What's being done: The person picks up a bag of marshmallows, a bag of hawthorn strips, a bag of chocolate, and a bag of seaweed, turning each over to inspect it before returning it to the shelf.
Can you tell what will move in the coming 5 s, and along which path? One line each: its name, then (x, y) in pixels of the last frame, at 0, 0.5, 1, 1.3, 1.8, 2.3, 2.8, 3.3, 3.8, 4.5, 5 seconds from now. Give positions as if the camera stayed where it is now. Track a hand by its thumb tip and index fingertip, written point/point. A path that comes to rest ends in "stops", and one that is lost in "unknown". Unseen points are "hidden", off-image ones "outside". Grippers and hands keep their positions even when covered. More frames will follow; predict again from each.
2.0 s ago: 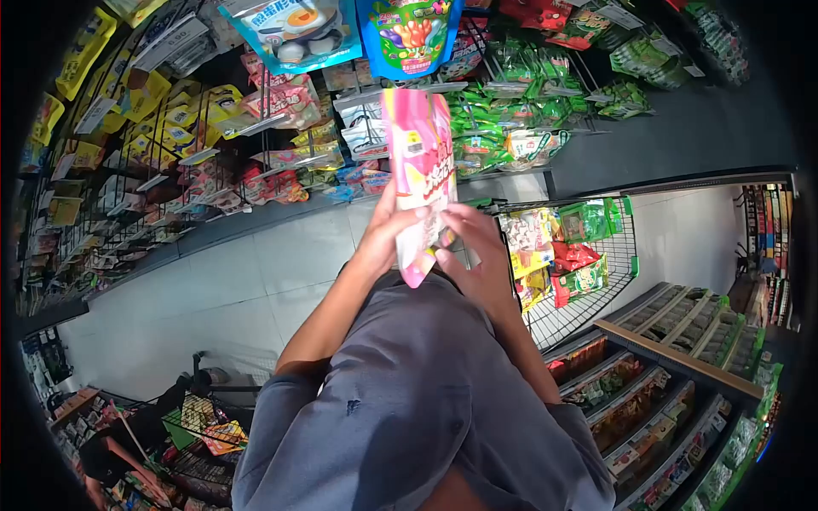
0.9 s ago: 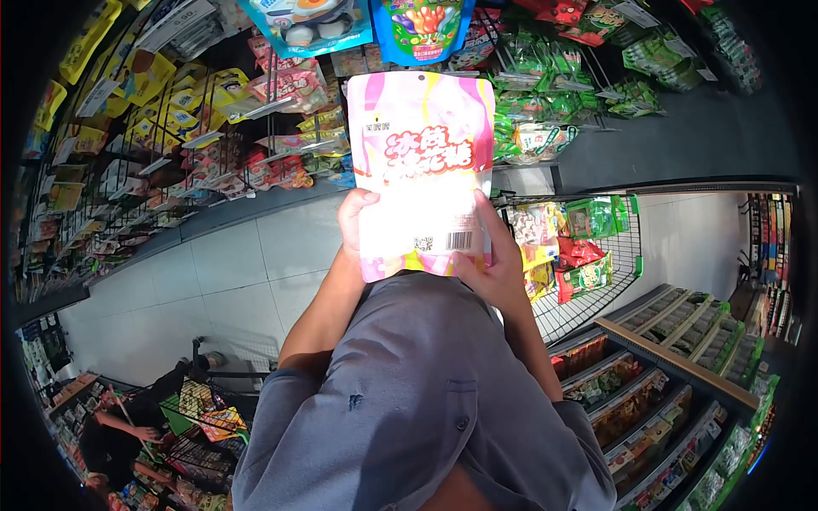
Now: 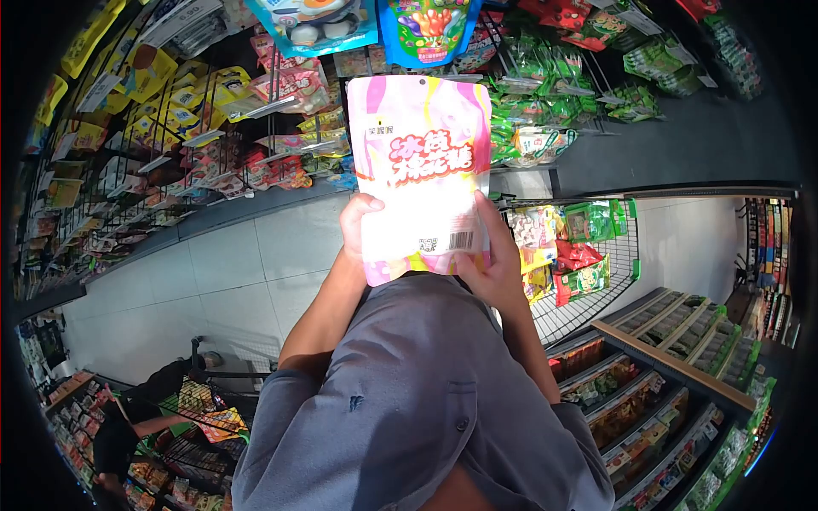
pink marshmallow bag: (421, 178) (460, 164) (436, 184) (420, 185) (398, 181) (310, 167) (292, 146) (291, 132) stops
left hand: (374, 204)/(415, 166) (424, 243)/(428, 167) (390, 192)/(374, 168) (390, 203)/(387, 176) (380, 200)/(366, 171) (287, 145)/(279, 146) (279, 123)/(266, 136) (278, 118)/(260, 124) (280, 121)/(265, 121) stops
right hand: (462, 254)/(479, 198) (432, 236)/(452, 191) (437, 221)/(439, 200) (432, 226)/(431, 205) (439, 151)/(431, 139) (325, 137)/(323, 133) (305, 119)/(305, 121) (308, 109)/(307, 107) (309, 106)/(306, 104) (309, 98)/(306, 99) (310, 95)/(308, 97)

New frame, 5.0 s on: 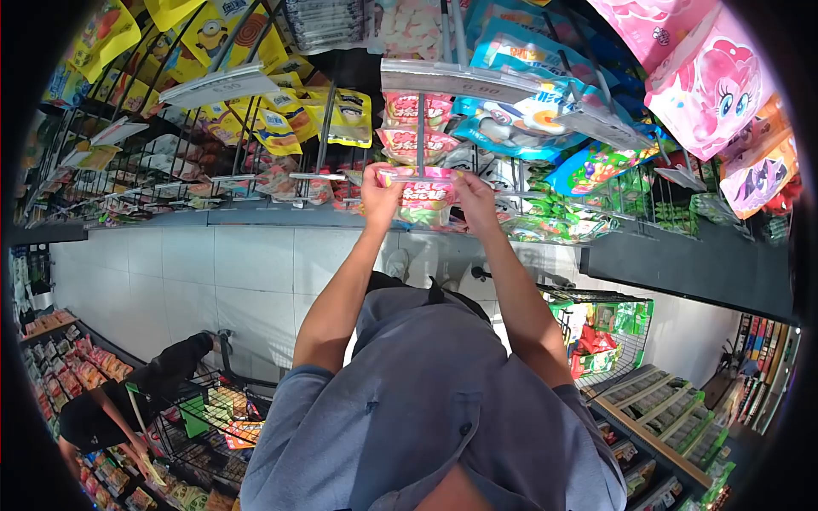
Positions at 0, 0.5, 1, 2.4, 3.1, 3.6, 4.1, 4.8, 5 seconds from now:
pink marshmallow bag: (421, 195) (419, 176) (415, 150) (414, 142) stops
white heart marshmallow bag: (574, 315) (574, 315) (574, 315) (574, 315) (575, 313) (600, 336) (598, 332) (510, 288) (470, 291)
wire shopping cart with green trim: (597, 337) (597, 337) (597, 337) (591, 345) (600, 340) (601, 345) (591, 350) (578, 342) (578, 342)
left hand: (406, 175)/(388, 166) (403, 162)/(391, 157) (401, 143)/(394, 137) (559, 345)/(559, 342) (561, 342)/(563, 338) (563, 341)/(560, 337) (536, 334)/(542, 327) (493, 310)/(504, 278) (428, 290)/(464, 282)
right hand: (455, 175)/(448, 172) (452, 170)/(452, 168) (448, 147)/(447, 141) (572, 336)/(565, 336) (562, 317)/(556, 318) (590, 347)/(585, 343) (584, 355)/(586, 341) (499, 348)/(523, 316) (483, 341)/(517, 304)

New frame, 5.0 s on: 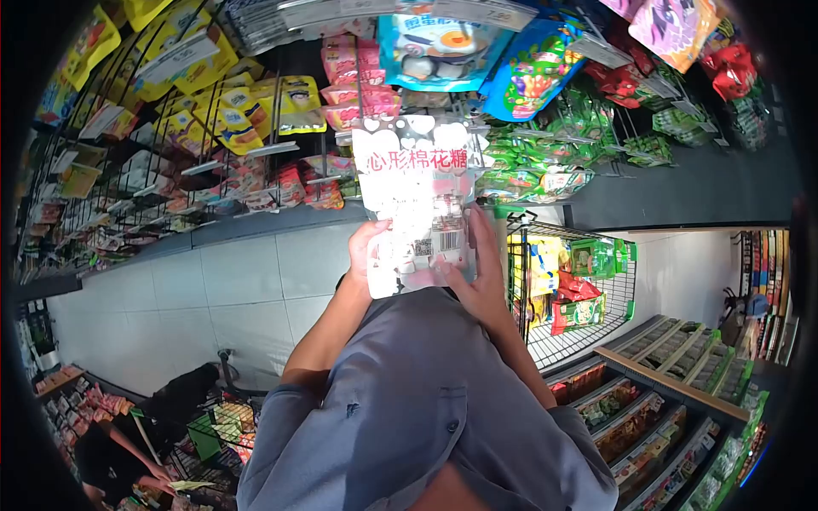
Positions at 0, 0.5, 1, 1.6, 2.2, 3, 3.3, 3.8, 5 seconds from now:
white heart marshmallow bag: (415, 204) (408, 201) (469, 172) (369, 154) (358, 91) (367, 82) (363, 78) (360, 71) (355, 36)
left hand: (379, 219)/(417, 210) (376, 224)/(416, 207) (433, 205)/(435, 184) (329, 108)/(328, 101) (329, 34)/(303, 36) (341, 30)/(309, 25) (324, 29)/(301, 22) (333, 8)/(321, 17) outside
right hand: (446, 263)/(472, 214) (450, 263)/(467, 208) (464, 223)/(472, 197) (387, 183)/(388, 175) (374, 100)/(376, 93) (379, 95)/(383, 85) (378, 92)/(385, 87) (380, 77)/(390, 79) (412, 186)/(419, 179)

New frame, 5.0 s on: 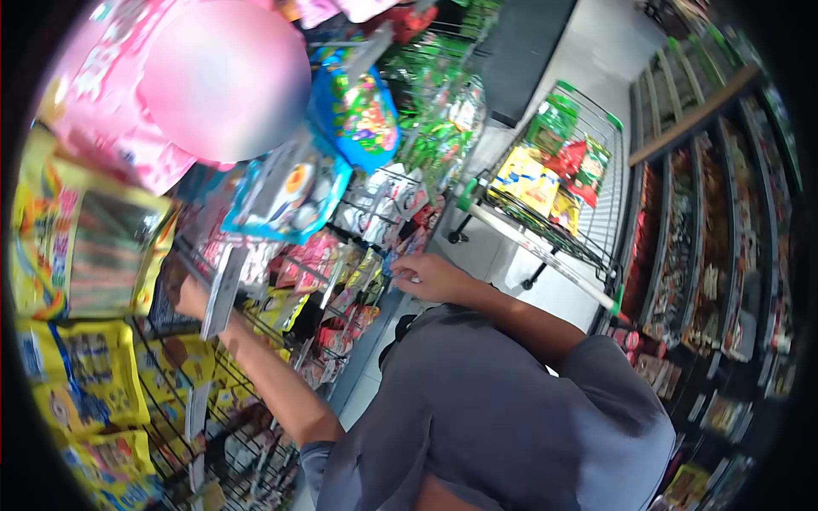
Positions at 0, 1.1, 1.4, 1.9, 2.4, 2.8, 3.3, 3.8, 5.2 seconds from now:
yellow hawthorn strip bag: (533, 183) (533, 183) (533, 183) (533, 183) (542, 189) (551, 185) (577, 176) (554, 232) (429, 339)
wire shopping cart with green trim: (556, 185) (579, 165) (573, 165) (567, 162) (564, 166) (564, 173) (560, 191) (556, 198) (556, 198)
left hand: (179, 257)/(176, 258) (528, 212)/(528, 208) (527, 220)/(528, 217) (534, 219)/(535, 215) (536, 221)/(537, 217) (537, 222)/(538, 221) (536, 243)/(534, 247) (519, 266)/(497, 248) (420, 346)/(433, 314)
right hand: (398, 282)/(395, 270) (560, 184)/(555, 186) (569, 200)/(571, 202) (578, 189)/(580, 185) (542, 203)/(544, 208) (541, 202)/(540, 195) (574, 197)/(572, 189) (555, 245)/(547, 237) (477, 349)/(464, 304)

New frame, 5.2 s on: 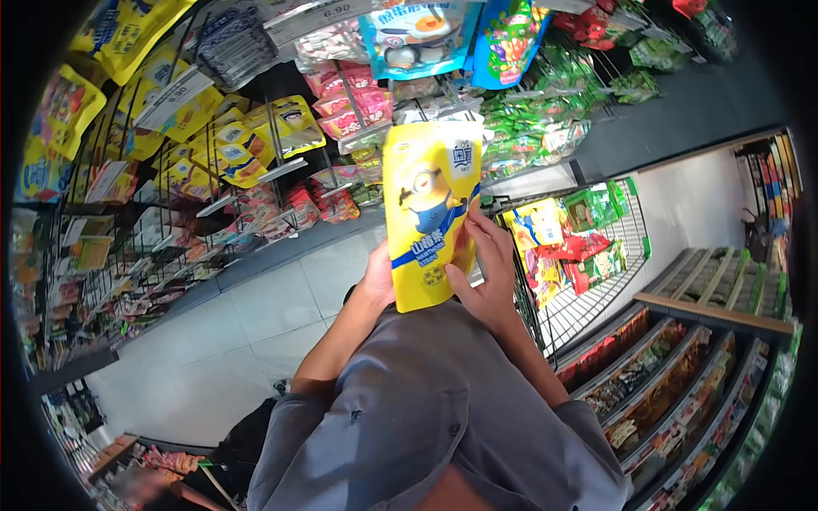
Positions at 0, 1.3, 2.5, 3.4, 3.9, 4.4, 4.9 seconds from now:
yellow hawthorn strip bag: (431, 213) (461, 206) (283, 229) (253, 223) (250, 214) (250, 214) (244, 197)
left hand: (404, 228)/(435, 215) (423, 232)/(402, 218) (242, 228)/(262, 219) (227, 211)/(220, 219) (222, 205)/(211, 210) (219, 202)/(210, 209) (214, 185)/(214, 187)
right hand: (449, 272)/(475, 222) (489, 240)/(452, 217) (272, 184)/(274, 182) (245, 208)/(245, 208) (245, 199)/(245, 196) (247, 194)/(244, 192) (258, 192)/(260, 186)

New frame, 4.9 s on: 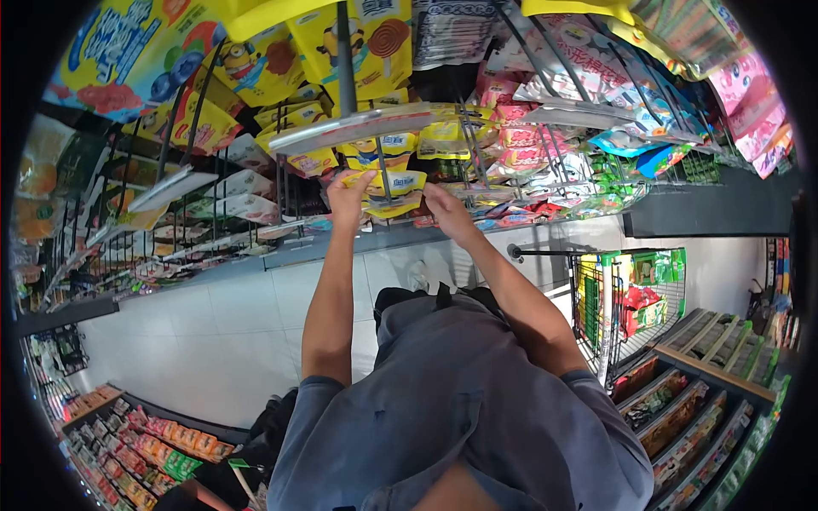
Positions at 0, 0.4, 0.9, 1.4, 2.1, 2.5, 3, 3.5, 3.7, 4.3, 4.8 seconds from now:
yellow hawthorn strip bag: (390, 193) (389, 164) stops
yellow hawthorn strip bag: (616, 275) (616, 275) (616, 275) (616, 275) (605, 272) (616, 277) (670, 310) (623, 282) (615, 273) (611, 269) (559, 252)
left hand: (374, 173)/(369, 175) (364, 144)/(362, 141) (376, 207)/(379, 212) (625, 301)/(626, 299) (618, 314)/(620, 313) (621, 315)/(622, 314) (633, 302)/(635, 271) (618, 316)/(616, 294) (609, 317)/(607, 294) (604, 312)/(602, 287) (585, 314)/(583, 280)
right hand: (426, 198)/(421, 189) (448, 229)/(444, 223) (523, 274)/(517, 268) (656, 293)/(653, 288) (623, 281)/(625, 283) (622, 286)/(622, 287) (690, 327)/(686, 325) (648, 313)/(638, 292) (626, 320)/(626, 298) (618, 317)/(619, 295) (600, 324)/(618, 293)

